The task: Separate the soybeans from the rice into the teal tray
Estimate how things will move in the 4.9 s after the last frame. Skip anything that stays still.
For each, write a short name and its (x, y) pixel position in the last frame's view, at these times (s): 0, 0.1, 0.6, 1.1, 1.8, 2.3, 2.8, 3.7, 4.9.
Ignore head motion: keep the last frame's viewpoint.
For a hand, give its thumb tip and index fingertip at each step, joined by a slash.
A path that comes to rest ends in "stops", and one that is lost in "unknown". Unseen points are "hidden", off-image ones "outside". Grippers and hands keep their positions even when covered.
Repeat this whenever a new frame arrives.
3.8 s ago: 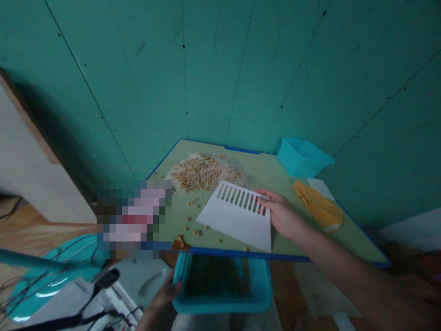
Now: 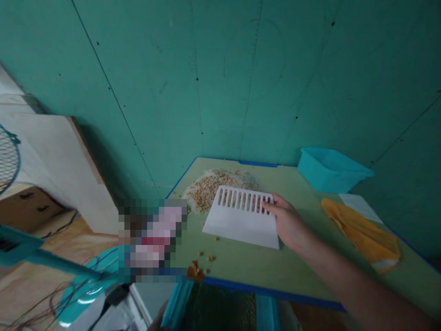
white slotted plastic scraper: (243, 216) (242, 218) (238, 226) (242, 235) (245, 240) (247, 244) (248, 246) (248, 247) (258, 210)
teal tray holding beans: hidden hidden (219, 326) (223, 327) outside outside outside outside outside
loose soybeans: (209, 257) (209, 257) (210, 259) (220, 275) (231, 278) (237, 279) (238, 281) hidden hidden
right hand: (260, 203)/(260, 199) (259, 204)/(259, 200) (254, 210)/(254, 206) (256, 217)/(254, 209) (261, 223)/(257, 211) (261, 226)/(259, 221) (264, 229)/(264, 225) (263, 229)/(264, 226) (283, 200)/(284, 199)

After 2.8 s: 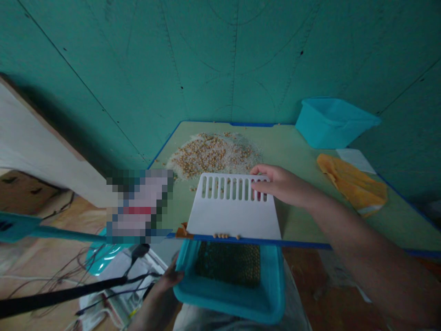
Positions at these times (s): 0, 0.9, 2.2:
white slotted plastic scraper: (234, 205) (234, 206) (245, 170)
left hand: (181, 271)/(185, 254) (182, 271)/(188, 248) (184, 282)/(193, 262)
right hand: (251, 188)/(251, 184) (251, 188)/(251, 185) (273, 155)/(275, 155)

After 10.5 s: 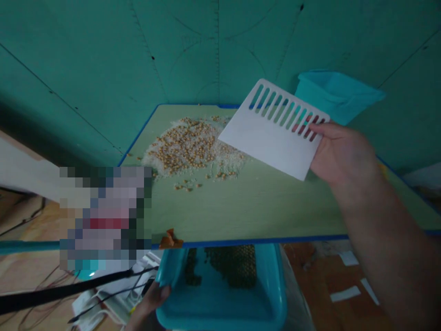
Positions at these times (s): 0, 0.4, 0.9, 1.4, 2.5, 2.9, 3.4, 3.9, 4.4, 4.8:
white slotted plastic scraper: (277, 128) (273, 144) (263, 153) (257, 159) (235, 209) (245, 159) (234, 162) (227, 174) (229, 199) (246, 147)
teal tray holding beans: (221, 283) (220, 283) (219, 285) (221, 284) (230, 286) (224, 281) (213, 275) (204, 273) (203, 275) (208, 275)
loose soybeans: (222, 176) (222, 176) (223, 183) (223, 204) (198, 196) (190, 193) (190, 193) (192, 202) (192, 193) (191, 186)
left hand: (169, 282)/(171, 277) (170, 284)/(176, 265) (165, 290)/(173, 269) (172, 286)/(177, 266) (178, 283)/(185, 266) (174, 281)/(179, 265) (165, 281)/(172, 265) (156, 279)/(161, 260) (154, 280)/(161, 266) (156, 283)/(166, 268)
right hand: (306, 127)/(314, 115) (299, 135)/(303, 125) (286, 143)/(286, 134) (279, 147)/(279, 140) (265, 195)/(258, 184) (272, 151)/(273, 142) (257, 153)/(258, 142) (250, 159)/(249, 151) (251, 175)/(248, 168) (272, 145)/(269, 135)

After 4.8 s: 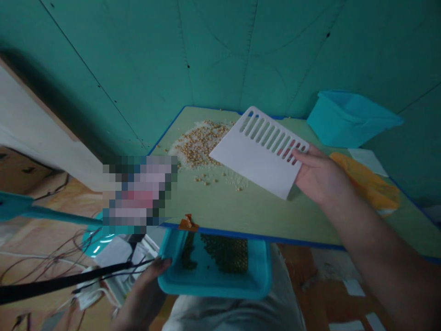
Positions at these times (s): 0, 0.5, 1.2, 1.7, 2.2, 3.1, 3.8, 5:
white slotted plastic scraper: (263, 152) (237, 152) (230, 156) (229, 158) (225, 164) (229, 181) (242, 194) (256, 207)
teal tray holding beans: (215, 260) (209, 267) (208, 269) (208, 269) (208, 268) (208, 267) (230, 274) (219, 267)
loose soybeans: (207, 180) (207, 180) (207, 180) (208, 182) (208, 190) (212, 214) (222, 223) hidden
left hand: (171, 257)/(180, 246) (162, 267)/(168, 255) (161, 270)/(168, 263) (163, 272)/(170, 256) (163, 270)/(170, 256) (163, 269)/(172, 249) (186, 269)/(194, 257) (174, 264)/(185, 245)
right hand: (287, 152)/(286, 144) (260, 145)/(263, 136) (251, 147)/(252, 138) (249, 149)/(251, 141) (245, 153)/(246, 145) (248, 164)/(244, 155) (265, 180)/(264, 173) (285, 196)/(282, 189)

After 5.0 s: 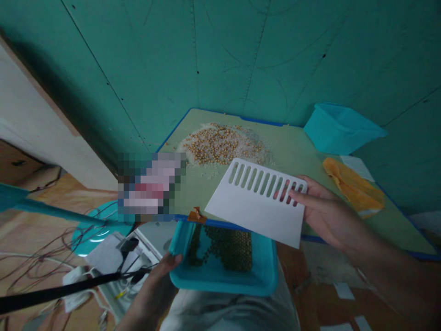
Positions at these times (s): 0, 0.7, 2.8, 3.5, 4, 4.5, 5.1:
white slotted plastic scraper: (260, 200) (273, 160) (285, 160) (294, 145) (265, 149) (230, 145) (225, 146)
left hand: (181, 252)/(192, 236) (179, 260)/(188, 245) (176, 253)/(173, 266) (179, 256)/(184, 256) (179, 257)/(179, 258) stops
right hand: (286, 190)/(283, 184) (296, 151)/(300, 146) (313, 161)/(312, 159) (318, 149)/(323, 146) (289, 149)/(289, 145) (254, 144)/(254, 140) (248, 143)/(248, 139)

